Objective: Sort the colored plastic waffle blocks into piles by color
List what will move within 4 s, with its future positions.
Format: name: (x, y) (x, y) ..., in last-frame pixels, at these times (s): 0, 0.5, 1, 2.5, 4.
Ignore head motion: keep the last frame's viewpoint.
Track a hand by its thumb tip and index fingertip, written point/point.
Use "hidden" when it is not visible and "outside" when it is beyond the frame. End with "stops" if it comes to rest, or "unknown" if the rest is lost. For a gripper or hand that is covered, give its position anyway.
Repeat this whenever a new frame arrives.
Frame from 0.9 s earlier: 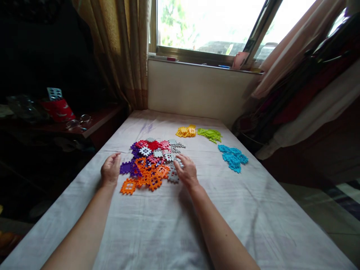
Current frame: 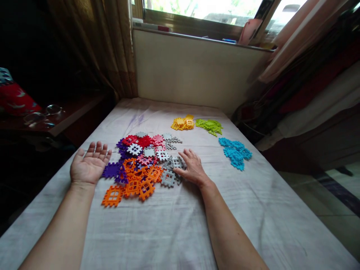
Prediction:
gray square waffle block: (177, 162) (188, 156) (199, 150) (198, 150) hidden
gray openwork waffle block: (177, 178) (177, 178) (177, 178) (177, 178) (199, 154)
right hand: (175, 169)/(177, 156) (183, 159)/(190, 153) (197, 151)/(204, 146) (204, 149)/(205, 147) (202, 157)/(202, 159)

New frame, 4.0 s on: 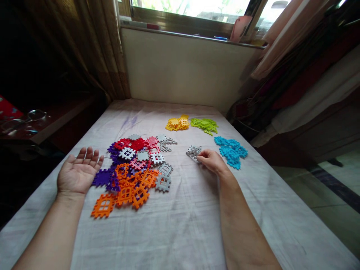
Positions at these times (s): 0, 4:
left hand: (74, 155)/(82, 151) (71, 149)/(66, 143)
right hand: (198, 158)/(198, 160) (165, 189)/(167, 175)

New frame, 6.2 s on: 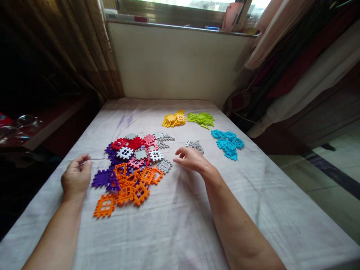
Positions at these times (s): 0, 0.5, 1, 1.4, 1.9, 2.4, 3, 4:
orange square frame block: (155, 176) (155, 176) (168, 164) (173, 169) (173, 169) (168, 173) (159, 183) (159, 183)
gray square waffle block: (164, 167) (165, 164) (170, 155) (188, 143) (190, 145) (190, 145) (190, 145) hidden
light gray window block: (156, 155) (156, 155) (156, 155) (156, 155) (156, 155) (156, 155) (155, 156) (203, 142)
right hand: (175, 160)/(176, 157) (166, 171)/(171, 163) (171, 159)/(173, 155) (184, 148)/(190, 144) (196, 144)/(202, 140) (165, 166)/(165, 163) (160, 166)/(155, 154) (206, 144)/(205, 142)

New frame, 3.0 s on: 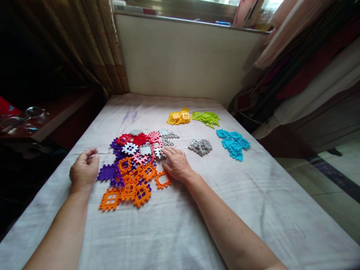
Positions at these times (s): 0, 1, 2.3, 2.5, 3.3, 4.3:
light gray window block: (160, 152) (208, 140) hidden hidden hidden hidden
gray solid square block: hidden (159, 158) (159, 159) (160, 159) (200, 140) (198, 139)
right hand: (164, 163)/(159, 151) (211, 143)/(209, 141) (160, 164)/(157, 150) (159, 163)/(157, 150) (199, 140)/(203, 131) (168, 150)/(167, 146)

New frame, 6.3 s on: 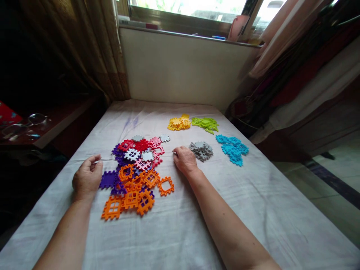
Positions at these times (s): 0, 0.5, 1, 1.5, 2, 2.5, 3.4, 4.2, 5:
gray triangle block: (176, 151) (212, 145) (206, 146) hidden hidden hidden hidden hidden hidden
gray solid square block: (165, 138) (165, 138) (165, 138) (165, 138) (169, 139) (171, 141) (192, 146) (191, 145) hidden
gray solid square block: (147, 156) (147, 156) (147, 156) (147, 156) (147, 156) (147, 156) (147, 156) (150, 154) (189, 146)
right hand: (176, 155)/(174, 153) (211, 148)/(209, 144) (206, 147)/(205, 146) (169, 145)/(167, 137) (169, 142)/(170, 135) (172, 145)/(170, 137) (191, 146)/(192, 142) (152, 157)/(152, 150) (187, 146)/(186, 142)

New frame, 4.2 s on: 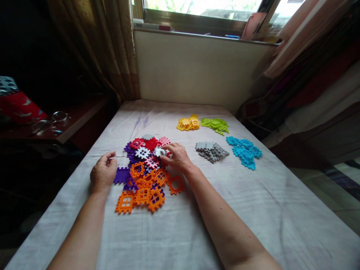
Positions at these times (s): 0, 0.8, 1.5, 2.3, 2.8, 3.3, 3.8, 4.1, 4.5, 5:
gray solid square block: (160, 152) (199, 146) (199, 146) (199, 146) hidden hidden hidden hidden hidden hidden
light gray window block: (143, 152) (143, 152) (142, 153) (211, 142) (207, 144) (207, 144) hidden hidden hidden hidden
gray solid square block: (148, 137) (148, 137) (148, 137) (148, 137) (148, 137) (147, 137) (186, 137) hidden hidden hidden
pile of gray waffle blocks: (212, 151) (212, 151) (212, 151) (212, 151) (212, 151) (212, 151) (212, 151) (208, 146) (208, 140) (206, 133)
right hand: (162, 156)/(162, 148) (196, 146)/(196, 143) (141, 157)/(142, 150) (208, 144)/(210, 140) (175, 143)/(174, 139) (145, 140)/(149, 135) (185, 142)/(187, 135) (196, 151)/(207, 138) (196, 142)/(203, 134) (197, 135)/(206, 128)

